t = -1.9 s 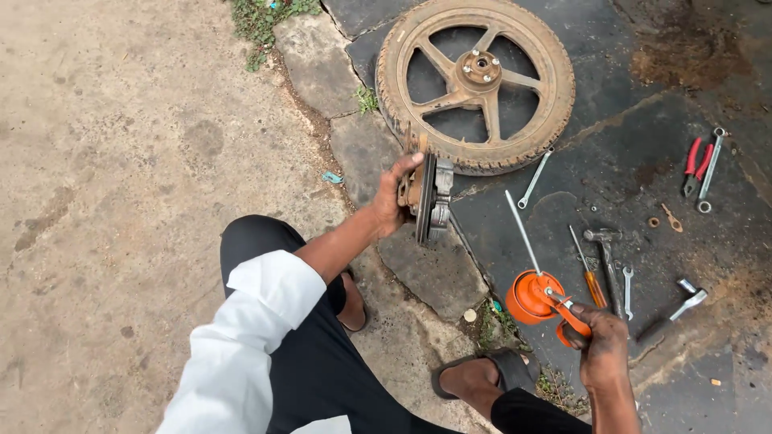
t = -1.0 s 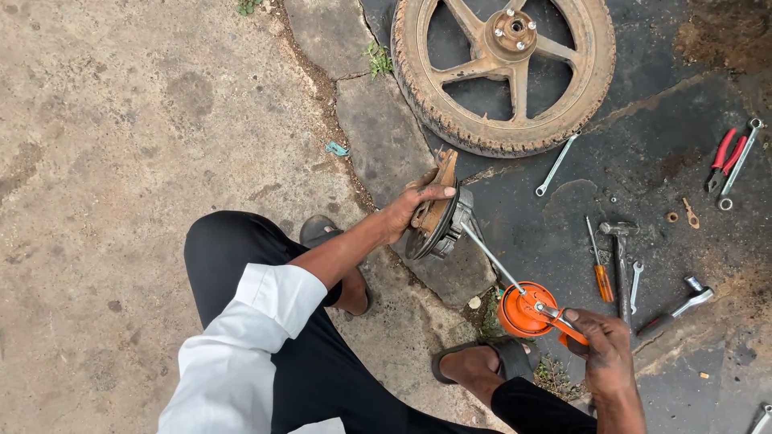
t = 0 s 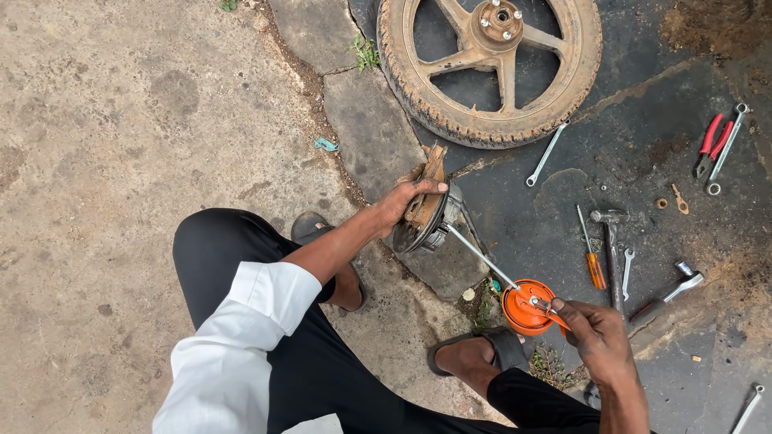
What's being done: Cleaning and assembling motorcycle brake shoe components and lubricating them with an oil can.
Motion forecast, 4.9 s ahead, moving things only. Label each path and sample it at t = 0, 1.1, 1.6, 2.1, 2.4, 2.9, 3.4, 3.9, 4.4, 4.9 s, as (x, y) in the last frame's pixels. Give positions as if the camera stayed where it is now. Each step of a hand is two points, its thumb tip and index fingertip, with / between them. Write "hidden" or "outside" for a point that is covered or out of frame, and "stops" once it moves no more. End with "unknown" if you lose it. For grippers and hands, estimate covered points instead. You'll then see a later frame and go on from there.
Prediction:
round drum brake shoe assembly: (427, 213) (427, 194) stops
orange oil can: (528, 307) (486, 302) (473, 310) (465, 316) (466, 313) (468, 315) (466, 319) (464, 319) (466, 316) (464, 322)
left hand: (441, 185)/(435, 178) (416, 173)/(404, 165) (414, 169)/(387, 153) (408, 168)/(393, 155) (405, 169)/(408, 173) (399, 162)/(410, 164) (404, 160)/(410, 164) (404, 163)/(410, 166) (406, 164)/(415, 170) (409, 165)/(416, 171)
right hand: (559, 305)/(552, 321) (520, 305)/(510, 327) (505, 313)/(489, 333) (497, 315)/(482, 326) (494, 313)/(480, 330) (499, 315)/(483, 329) (497, 319)/(481, 328) (493, 319)/(479, 327) (500, 317)/(483, 327) (493, 323)/(478, 332)

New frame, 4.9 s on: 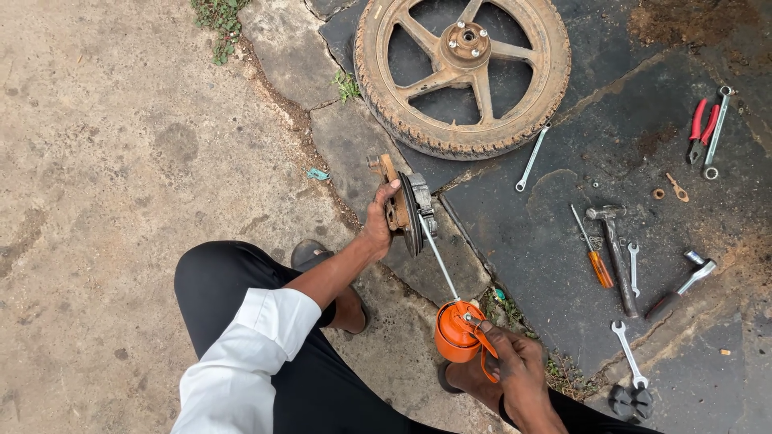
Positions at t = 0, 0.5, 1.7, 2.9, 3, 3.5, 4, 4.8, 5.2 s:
round drum brake shoe assembly: (410, 211) (410, 212) (409, 211) (409, 213) (410, 213) (412, 216) (421, 227) (443, 299) (470, 257)
orange oil can: (461, 330) (459, 331) (464, 329) (463, 327) (464, 327) (464, 325) (509, 262) (545, 271) (545, 271)
left hand: (393, 183)/(403, 190) (391, 181)/(402, 191) (392, 178)/(403, 188) (396, 181)/(406, 190) (397, 182)/(406, 190) (397, 183)/(406, 189) (404, 193)/(422, 204) (470, 274)/(466, 277) (446, 233)/(454, 236)
right hand: (489, 328)/(476, 339) (486, 328)/(474, 341) (495, 323)/(482, 338) (494, 320)/(479, 329) (495, 321)/(482, 333) (503, 321)/(486, 330) (529, 266)/(517, 258) (498, 232)/(469, 224) (525, 228)/(503, 226)

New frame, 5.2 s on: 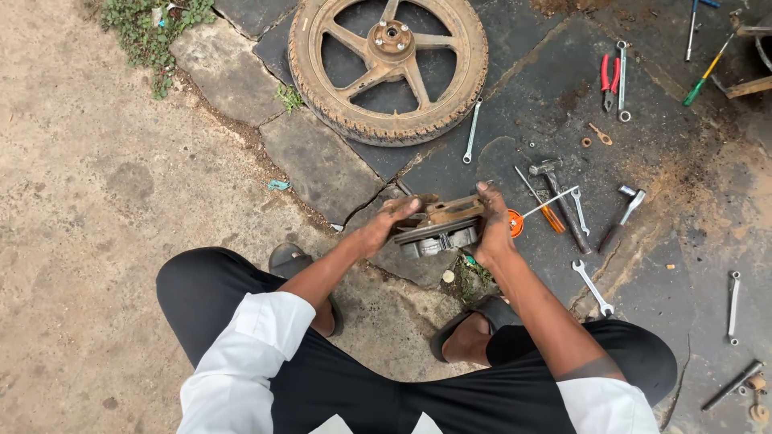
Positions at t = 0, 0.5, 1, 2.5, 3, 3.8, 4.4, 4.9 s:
round drum brake shoe assembly: (439, 225) (435, 212) (425, 224) (400, 212) (397, 201) (415, 219) (401, 208) (397, 207)
orange oil can: (513, 223) (513, 223) (513, 223) (513, 223) (513, 223) (513, 223) (499, 220) (497, 249)
left hand: (413, 207)/(422, 212) (400, 183)/(406, 212) (389, 183)/(377, 199) (356, 210)/(398, 191) (411, 230)/(423, 225) (407, 246)/(421, 249) (406, 241)/(399, 220) (406, 239)/(393, 212)
right hand: (481, 187)/(463, 192) (498, 198)/(466, 213) (455, 275)/(456, 183) (431, 255)/(429, 251) (432, 247)/(429, 237) (513, 226)/(507, 234) (518, 226)/(527, 228) (523, 238)/(520, 259)

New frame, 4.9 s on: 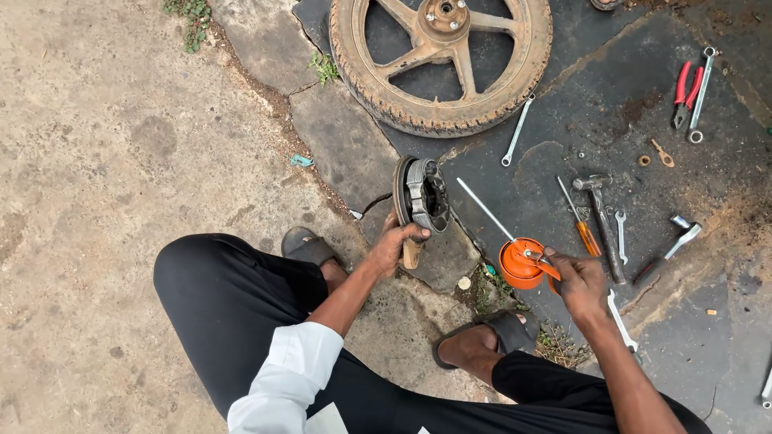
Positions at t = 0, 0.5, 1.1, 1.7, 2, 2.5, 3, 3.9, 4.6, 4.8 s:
orange oil can: (523, 263) (523, 270) (523, 272) (530, 272) (540, 273) (537, 267) (530, 272) (528, 274) (532, 278) (533, 286)
left hand: (425, 234)/(416, 202) (429, 237)/(409, 193) (429, 240)/(405, 190) (425, 241)/(406, 190) (422, 238)/(410, 198) (417, 233)/(412, 209) stops
right hand: (552, 250)/(544, 272) (540, 258)/(537, 280) (538, 258)/(543, 286) (538, 258)/(538, 277) (545, 257)/(551, 289) (552, 253)/(545, 265) (543, 255)/(539, 273) (539, 254)/(545, 287) (542, 256)/(543, 283) (544, 261)/(546, 292)

